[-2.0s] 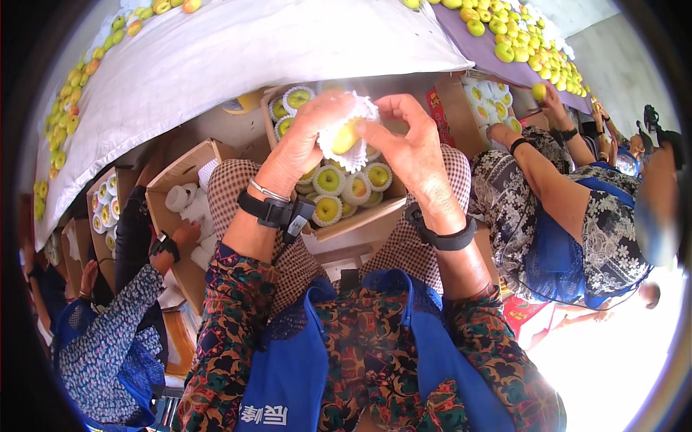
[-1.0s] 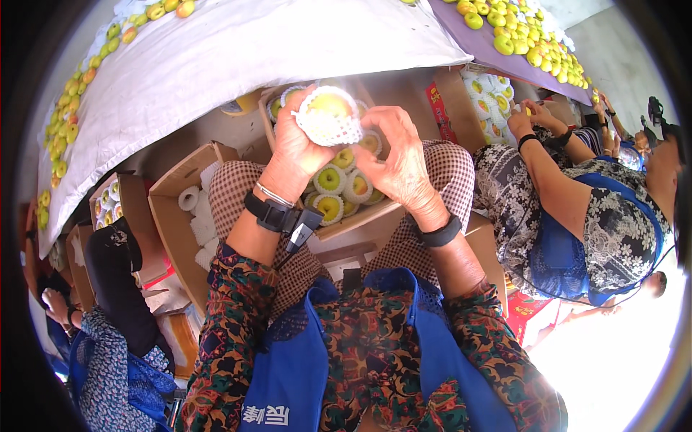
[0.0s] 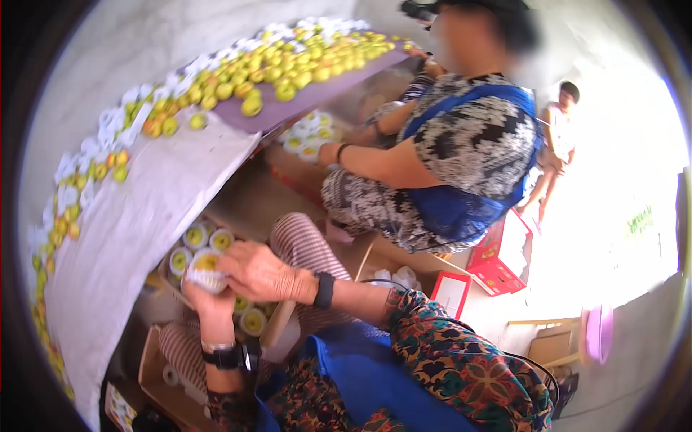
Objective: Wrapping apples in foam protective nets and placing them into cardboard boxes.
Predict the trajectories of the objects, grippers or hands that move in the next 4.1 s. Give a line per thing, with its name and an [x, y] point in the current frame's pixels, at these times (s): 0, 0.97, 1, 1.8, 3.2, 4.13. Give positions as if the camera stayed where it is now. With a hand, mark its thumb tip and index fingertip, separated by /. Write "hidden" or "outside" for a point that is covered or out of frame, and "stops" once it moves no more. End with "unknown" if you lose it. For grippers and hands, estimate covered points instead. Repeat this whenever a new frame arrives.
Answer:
yellow-red apple in white foam net: [208, 269] [245, 288] [245, 287] [250, 290] [255, 308] [246, 268]
left hand: [190, 263]/[204, 248] [208, 280]/[228, 262] [208, 280]/[228, 262] [251, 294]/[234, 270] [252, 311]/[240, 282] [231, 284]/[216, 268]
right hand: [230, 282]/[228, 270] [257, 283]/[256, 261] [257, 284]/[255, 266] [262, 293]/[256, 274] [271, 338]/[255, 265] [253, 291]/[239, 248]

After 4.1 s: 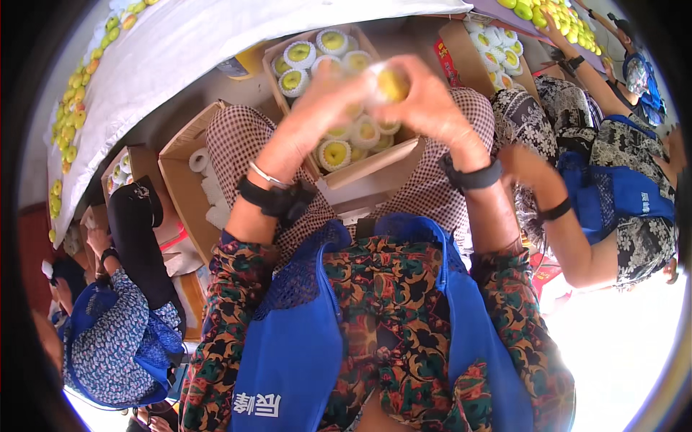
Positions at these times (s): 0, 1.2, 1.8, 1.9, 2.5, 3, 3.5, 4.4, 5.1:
yellow-red apple in white foam net: [387, 84] [362, 90] [359, 82] stops
white foam net sleeve: hidden hidden hidden hidden hidden [225, 206] [214, 147] [312, 109] [293, 137]
left hand: [372, 78]/[346, 67] [264, 70]/[284, 65] [159, 154]/[167, 137] [174, 188]/[178, 179] [231, 202]/[231, 195] [217, 205]/[219, 206] [192, 156]/[196, 154] [284, 133]/[274, 121] [240, 122]/[253, 117]
right hand: [377, 110]/[390, 64] [356, 105]/[358, 70] [382, 103]/[381, 98] [384, 110]/[382, 105] [365, 120]/[368, 117] [364, 127]/[366, 122] [273, 145]/[265, 133] [330, 132]/[331, 128] [342, 137]/[338, 139]

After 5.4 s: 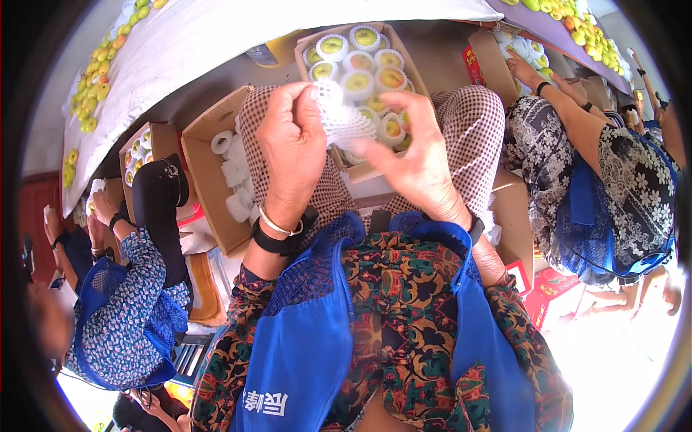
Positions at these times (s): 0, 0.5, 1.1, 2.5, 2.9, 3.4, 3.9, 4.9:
white foam net sleeve: [341, 117] [370, 113] [361, 123] [345, 153] [347, 157] [332, 144] [315, 129] [308, 108]
left hand: [309, 91]/[312, 90] [364, 128]/[351, 102] [321, 114]/[324, 101] [356, 142]/[373, 101] [332, 96]/[351, 104] [309, 89]/[340, 93] [298, 78]/[341, 85] [266, 74]/[311, 78]
right hand: [364, 140]/[385, 106] [380, 123]/[366, 118] [395, 137]/[381, 143] [344, 207]/[347, 204] [340, 196]/[344, 186] [339, 165]/[338, 157] [325, 147]/[332, 121] [311, 118]/[312, 100]

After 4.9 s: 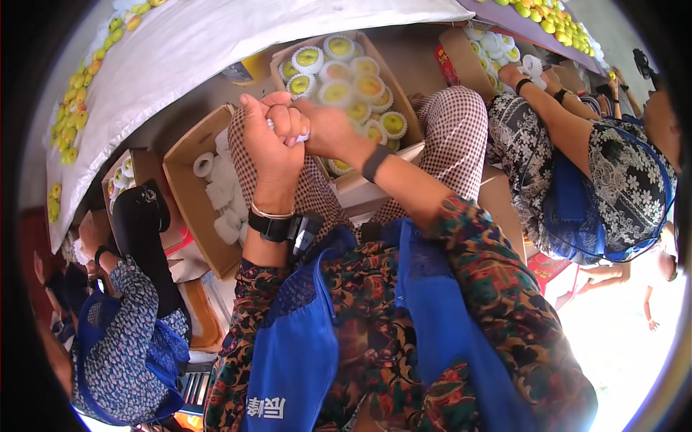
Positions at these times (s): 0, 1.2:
left hand: [241, 98]/[288, 100] [272, 85]/[312, 96]

